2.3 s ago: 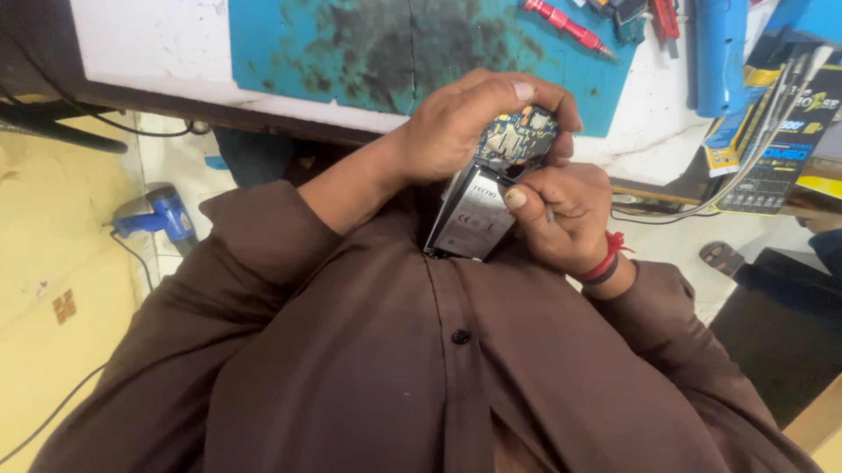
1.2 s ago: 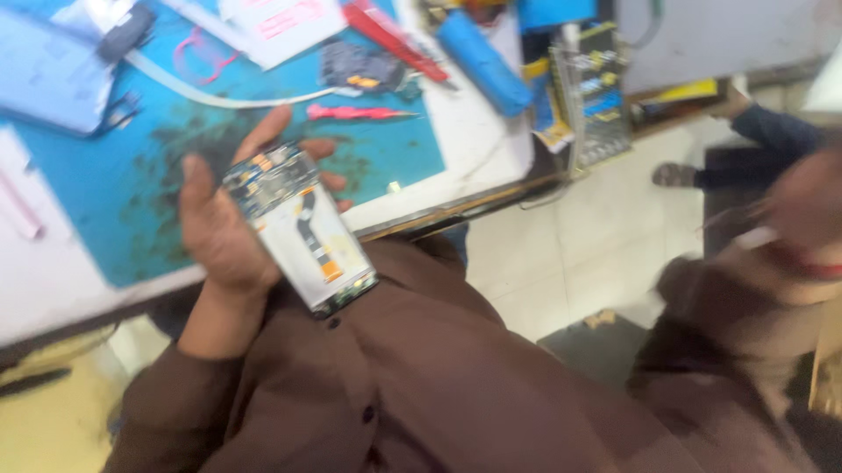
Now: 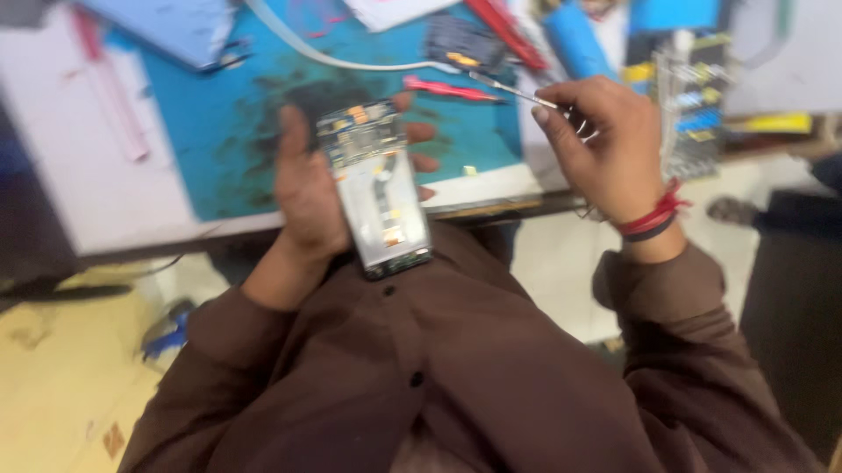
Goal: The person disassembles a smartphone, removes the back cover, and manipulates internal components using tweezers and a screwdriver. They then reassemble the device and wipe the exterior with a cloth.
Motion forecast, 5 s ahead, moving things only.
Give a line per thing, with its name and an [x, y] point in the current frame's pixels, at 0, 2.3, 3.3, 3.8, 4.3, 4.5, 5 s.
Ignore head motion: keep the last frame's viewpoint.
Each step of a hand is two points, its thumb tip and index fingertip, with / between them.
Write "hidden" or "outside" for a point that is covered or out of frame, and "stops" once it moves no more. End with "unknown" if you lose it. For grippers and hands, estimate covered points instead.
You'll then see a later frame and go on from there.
opened smartphone chassis: [375, 191] [376, 180] [305, 110] [337, 192] [361, 196] [373, 201] [305, 152]
phone display panel with flex cable: hidden hidden hidden [338, 191] [364, 213] [378, 210] [373, 240]
thin metal pry tool: [526, 96] [474, 80] stops
left hand: [278, 112]/[407, 98] [304, 129]/[332, 94] [301, 125]/[287, 58] [234, 143]/[384, 124] [305, 175]/[407, 171] [316, 193]/[415, 161] [230, 211]/[342, 91]
right hand: [548, 104]/[554, 91] [396, 172]/[401, 182] [364, 201]/[376, 160] [410, 172]/[409, 163] [389, 167]/[382, 155] [421, 193]/[414, 177] [435, 240]/[432, 238]

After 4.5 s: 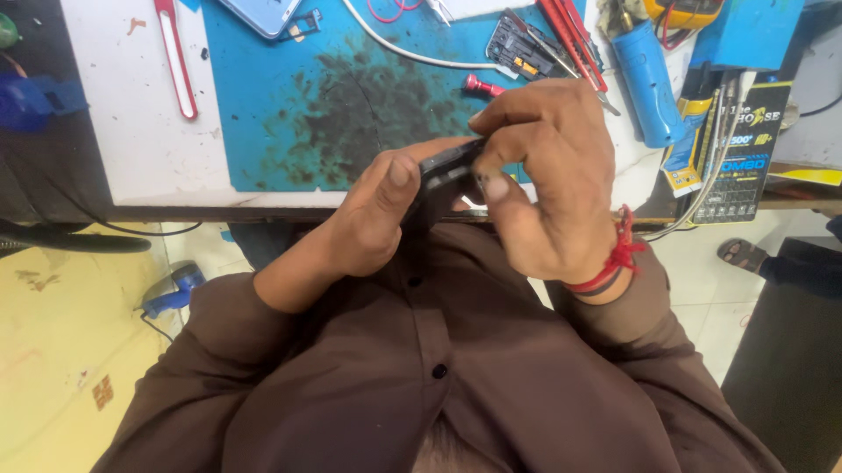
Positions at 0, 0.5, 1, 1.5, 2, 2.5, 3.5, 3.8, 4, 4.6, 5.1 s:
opened smartphone chassis: [441, 181] [395, 116] [357, 91] [418, 106] [414, 134] [406, 130] [391, 112] [383, 103] [379, 103] [385, 107] [400, 131]
phone display panel with flex cable: [445, 192] [434, 221] [424, 208] [439, 184] [384, 211] hidden hidden hidden hidden hidden [382, 184]
left hand: [394, 161]/[486, 148] [322, 161]/[435, 61] [271, 161]/[411, 60] [379, 215]/[445, 46] [377, 198]/[244, 20] [392, 177]/[399, 48] [454, 163]/[344, 85] [442, 147]/[345, 108] [445, 147]/[352, 122] [424, 161]/[358, 113] [434, 173]/[356, 121]
right hand: [493, 182]/[491, 163] [496, 233]/[498, 230] [488, 242]/[476, 242] [490, 191]/[486, 183] [491, 197]/[512, 207] [464, 244]/[500, 225] [407, 241]/[439, 207] [416, 235]/[441, 207] [425, 228]/[438, 199] [415, 224]/[453, 195] [421, 227]/[450, 193]

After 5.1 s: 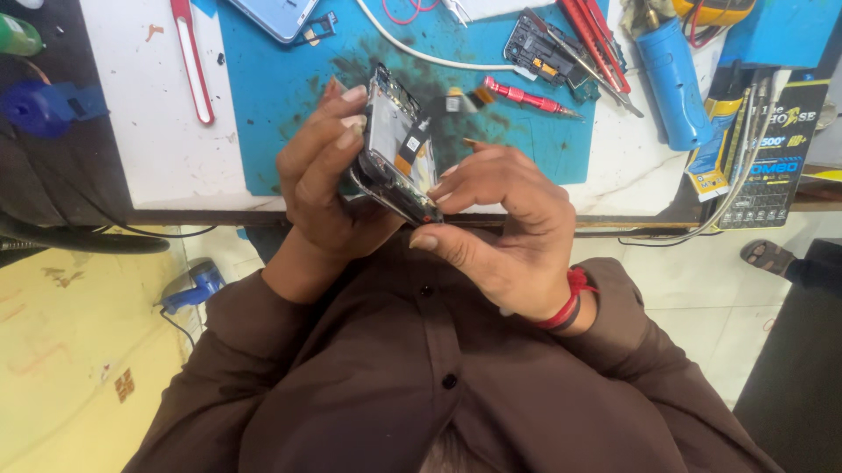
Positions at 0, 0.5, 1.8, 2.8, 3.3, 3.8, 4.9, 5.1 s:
opened smartphone chassis: [400, 145] [404, 142] [426, 140] [434, 138] [425, 145] [425, 209] [429, 188] [432, 192]
phone display panel with flex cable: [382, 197] [387, 209] [450, 199] [466, 138] [455, 144] [454, 212] [469, 195] [490, 195]
left hand: [436, 184]/[354, 137] [439, 214]/[363, 163] [433, 196]/[458, 182] [476, 225]/[450, 142] [469, 229]/[426, 155] [432, 290]/[468, 140] [445, 275]/[436, 143] [461, 271]/[445, 145]
right hand: [422, 240]/[451, 206] [431, 235]/[454, 209] [500, 184]/[500, 176] [410, 205]/[500, 125] [409, 201]/[496, 123] [416, 246]/[480, 148] [444, 250]/[503, 151] [452, 260]/[514, 148]

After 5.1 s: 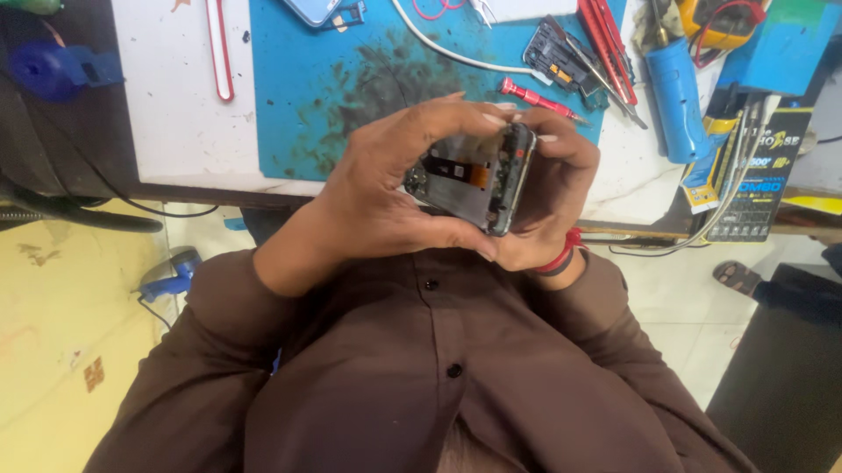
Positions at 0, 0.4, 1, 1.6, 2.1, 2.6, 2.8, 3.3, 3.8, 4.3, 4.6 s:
opened smartphone chassis: [463, 177] [468, 181] [451, 139] [429, 136] [427, 137] [430, 134] [428, 134] [427, 133] [425, 130] [430, 128] [435, 125]
phone display panel with flex cable: [520, 184] [530, 180] hidden hidden hidden hidden hidden hidden hidden [420, 121] [420, 121]
silver metal tweezers: [480, 12] [480, 12] [480, 12] [480, 12] [480, 12] [523, 21] [587, 38] [640, 127] [591, 132] [568, 170] [568, 169]
left hand: [486, 257]/[488, 128] [495, 253]/[490, 150] [515, 204]/[530, 68] [487, 190]/[523, 79] [485, 192]/[499, 77] [491, 192]/[496, 78] [495, 196]/[496, 74] [492, 187]/[519, 71] [492, 182]/[521, 71] [502, 177]/[523, 48] [500, 180]/[523, 54]
right hand: [473, 248]/[545, 141] [486, 251]/[548, 143] [455, 196]/[464, 136] [602, 56]/[608, 40] [572, 52]/[580, 42] [510, 29]/[523, 21] [561, 58]/[586, 47] [589, 124]/[598, 110] [562, 132]/[576, 108] [525, 136]/[533, 118] [525, 139]/[535, 121]

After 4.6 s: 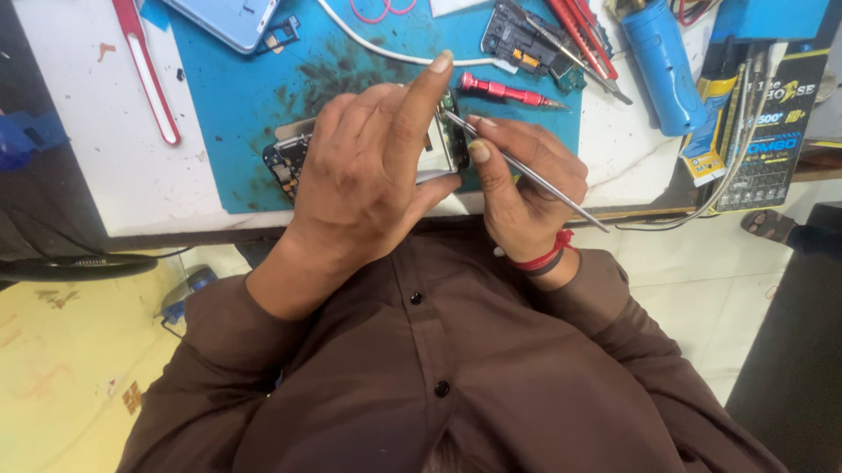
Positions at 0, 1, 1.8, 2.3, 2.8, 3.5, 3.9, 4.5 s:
silver metal tweezers: [524, 169] [518, 173] [494, 183] [512, 174] [502, 179] stops
left hand: [457, 189]/[438, 63] [453, 186]/[441, 74] [457, 177]/[423, 83] [466, 177]/[428, 84] [459, 176]/[426, 91] stops
right hand: [476, 142]/[482, 122] [470, 147]/[480, 129] [457, 150]/[469, 131] [471, 144]/[480, 129] [457, 147]/[473, 131] [452, 149]/[466, 133] [450, 150]/[463, 134] [451, 147]/[465, 127]

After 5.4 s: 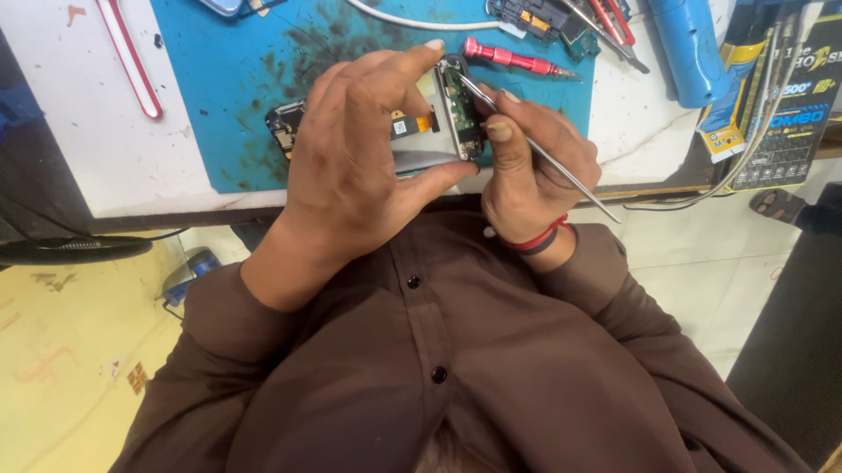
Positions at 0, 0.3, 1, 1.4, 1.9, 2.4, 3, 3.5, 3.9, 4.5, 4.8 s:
opened smartphone chassis: [376, 126] [370, 125] [383, 118] [354, 114] [353, 130] [382, 111] [384, 140] [372, 151] [192, 121] [122, 113] [125, 111]
phone display panel with flex cable: [356, 117] [356, 117] [356, 117] [356, 117] [356, 117] [356, 117] [356, 117] [356, 117] [356, 117] [381, 126] [393, 125]
silver metal tweezers: [537, 147] [568, 142] [702, 79] [636, 91] [464, 156] [516, 210] [509, 95] [513, 77] [562, 82] [462, 91] [406, 96]
left hand: [471, 167]/[424, 60] [466, 161]/[433, 63] [456, 164]/[401, 57] [434, 165]/[386, 46] [440, 151]/[422, 48] [443, 169]/[356, 36] [448, 217]/[347, 53] [436, 223]/[344, 58] [271, 197]/[41, 39] [13, 166]/[15, 15] outside/[12, 15]
right hand: [497, 120]/[505, 95] [538, 121]/[539, 91] [683, 40]/[654, 17] [617, 55]/[620, 12] [438, 133]/[439, 96] [468, 142]/[473, 121] [431, 138]/[418, 58] [442, 119]/[444, 72] [520, 84]/[517, 64] [404, 150]/[398, 64] [417, 147]/[442, 102]

